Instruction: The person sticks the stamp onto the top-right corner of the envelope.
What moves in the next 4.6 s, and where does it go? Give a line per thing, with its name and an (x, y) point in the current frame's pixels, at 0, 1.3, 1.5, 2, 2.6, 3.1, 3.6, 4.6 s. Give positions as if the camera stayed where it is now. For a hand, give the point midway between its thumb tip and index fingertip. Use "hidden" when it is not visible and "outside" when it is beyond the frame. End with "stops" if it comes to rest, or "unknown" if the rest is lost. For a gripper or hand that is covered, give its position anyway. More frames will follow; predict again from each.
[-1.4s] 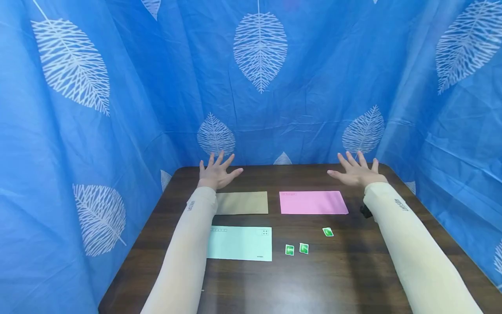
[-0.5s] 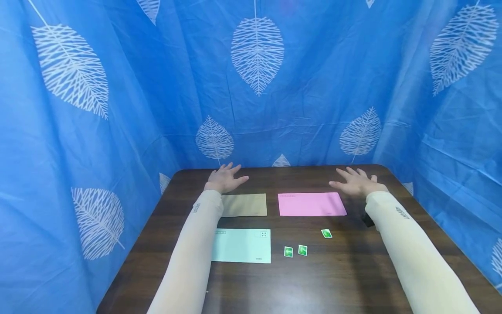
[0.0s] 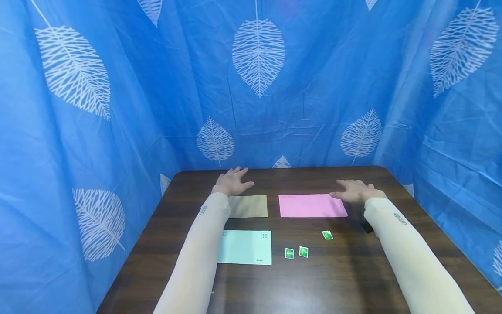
left hand: (252, 176) (267, 183) unknown

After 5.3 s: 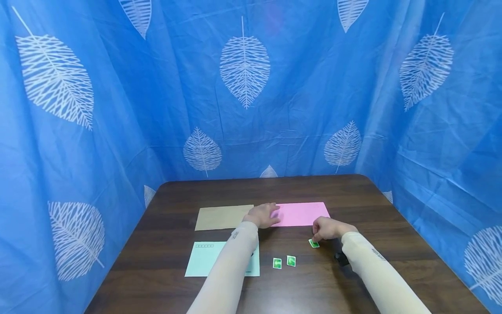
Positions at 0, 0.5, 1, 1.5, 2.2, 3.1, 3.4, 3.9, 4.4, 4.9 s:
green postage stamp: (314, 243) (314, 243) (314, 243) (314, 241) (314, 240) (314, 238) (315, 237) (316, 236) (320, 232) (320, 229)
left hand: (282, 214) (285, 215) (287, 216) (287, 216) (286, 222) (284, 223) stops
right hand: (316, 241) (316, 242) (317, 243) (318, 240) (319, 238) (318, 236) (319, 235) (320, 233) (323, 230) (324, 227)

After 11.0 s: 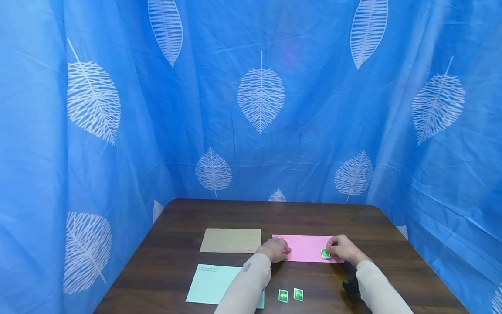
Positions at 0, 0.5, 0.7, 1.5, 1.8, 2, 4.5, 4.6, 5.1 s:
green postage stamp: (325, 254) (325, 252) (323, 251) (323, 248) (322, 248) (322, 248) (321, 241) stops
right hand: (330, 252) (329, 251) (327, 249) (327, 247) (326, 247) (326, 247) (327, 239) stops

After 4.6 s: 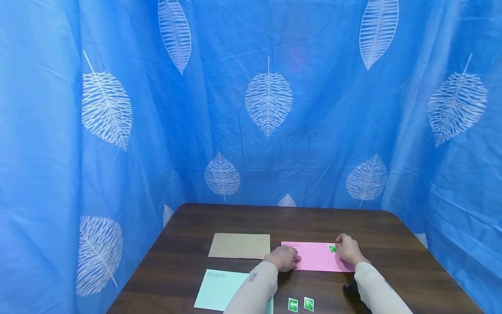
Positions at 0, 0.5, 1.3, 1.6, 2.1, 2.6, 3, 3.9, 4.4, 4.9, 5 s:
left hand: (302, 265) (301, 266) (301, 266) (301, 266) (300, 265) (300, 265) (300, 265) (294, 257) (279, 251) (263, 244) (260, 242)
right hand: (340, 245) (337, 248) (331, 258) (330, 257) (331, 256) (333, 252) (341, 253) (356, 257) (362, 260) (365, 261) (366, 261)

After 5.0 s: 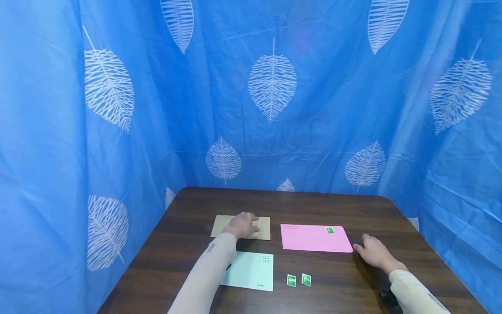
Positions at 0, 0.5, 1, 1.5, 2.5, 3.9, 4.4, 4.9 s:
left hand: (261, 226) (257, 224) (251, 225) (248, 225) (245, 228) stops
right hand: (362, 243) (362, 245) (355, 246) (346, 245) (340, 252) (322, 253) (316, 256) (310, 261)

